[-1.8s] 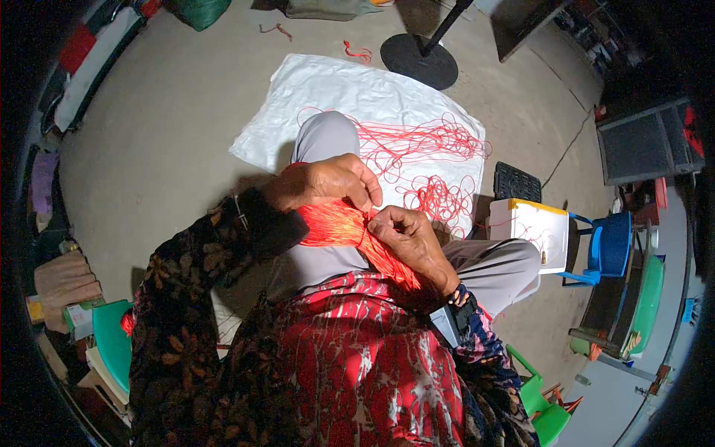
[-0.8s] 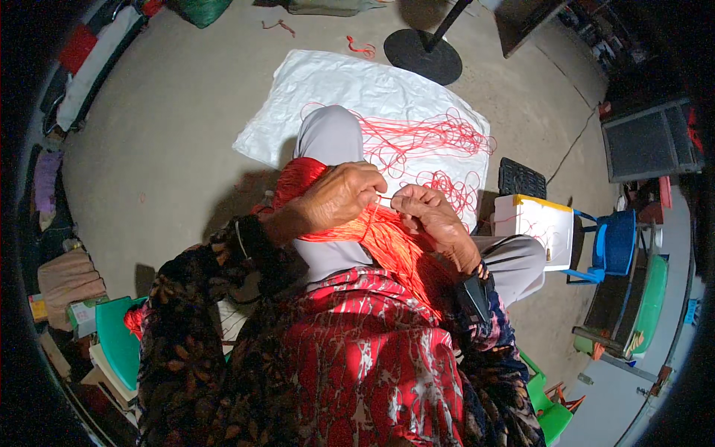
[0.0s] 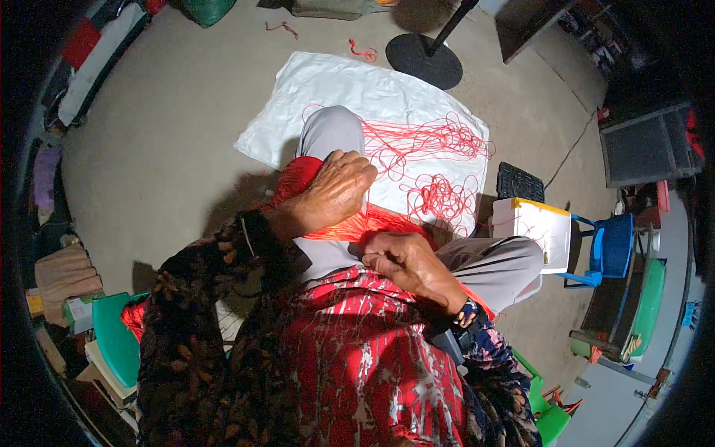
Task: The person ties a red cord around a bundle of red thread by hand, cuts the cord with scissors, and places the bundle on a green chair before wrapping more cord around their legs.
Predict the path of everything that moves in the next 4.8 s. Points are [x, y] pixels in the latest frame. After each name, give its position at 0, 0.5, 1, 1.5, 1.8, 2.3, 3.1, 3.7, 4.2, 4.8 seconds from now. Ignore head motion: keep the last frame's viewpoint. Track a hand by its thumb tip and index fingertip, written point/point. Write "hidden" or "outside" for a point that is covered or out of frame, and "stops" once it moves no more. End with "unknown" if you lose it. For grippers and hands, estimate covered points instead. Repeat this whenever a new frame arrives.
bundle of red thread: [357, 228] [367, 236] [375, 239] [377, 238] [377, 241] [373, 244] [366, 246] stops
left hand: [361, 184]/[362, 184] [368, 209]/[364, 209] [370, 221]/[368, 213] [368, 211]/[362, 210] [367, 210]/[361, 209] [362, 212]/[357, 209] [357, 209]/[353, 209] [355, 214]/[353, 209] [354, 217]/[355, 213] [352, 212]/[350, 206]
right hand: [377, 262]/[377, 261] [392, 217]/[389, 224] [396, 200]/[392, 204] [390, 205]/[384, 197] [383, 208]/[376, 201] [373, 206]/[368, 202] [367, 217]/[362, 214] [375, 216]/[370, 213] [374, 214]/[369, 212] [362, 220]/[359, 218]

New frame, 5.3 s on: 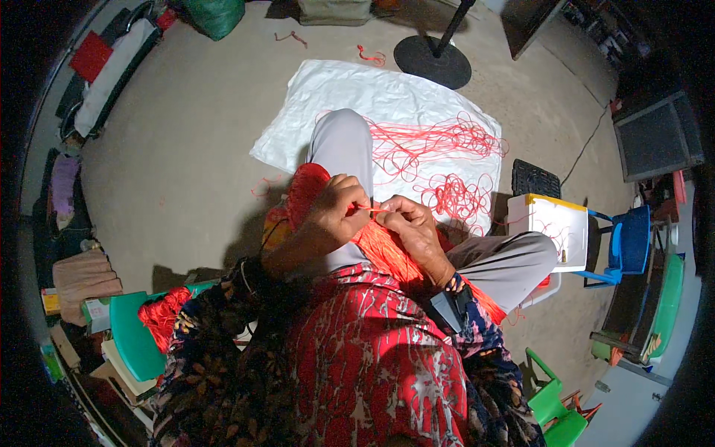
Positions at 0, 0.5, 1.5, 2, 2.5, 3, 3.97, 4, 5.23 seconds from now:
bundle of red thread: [378, 244] [381, 253] [376, 250] [378, 252] [377, 254] [378, 247] [362, 245] [362, 246] [358, 239]
thin red cord: [372, 209] [371, 216] [372, 217] [373, 217] [369, 217] [372, 210] [367, 223] stops
left hand: [361, 212]/[358, 209] [363, 216]/[367, 210] [364, 217]/[366, 215] [362, 219]/[369, 215] [358, 217]/[360, 217] [359, 219]/[356, 216] [355, 220]/[354, 220] [355, 220]/[353, 219] [347, 205]/[349, 202]
right hand: [383, 218]/[381, 216] [379, 227]/[375, 226] [381, 221]/[377, 227] [377, 221]/[376, 233] [372, 219]/[372, 231] [382, 216]/[380, 210] [376, 227]/[381, 225] [378, 228]/[382, 226] [387, 245]/[390, 245]

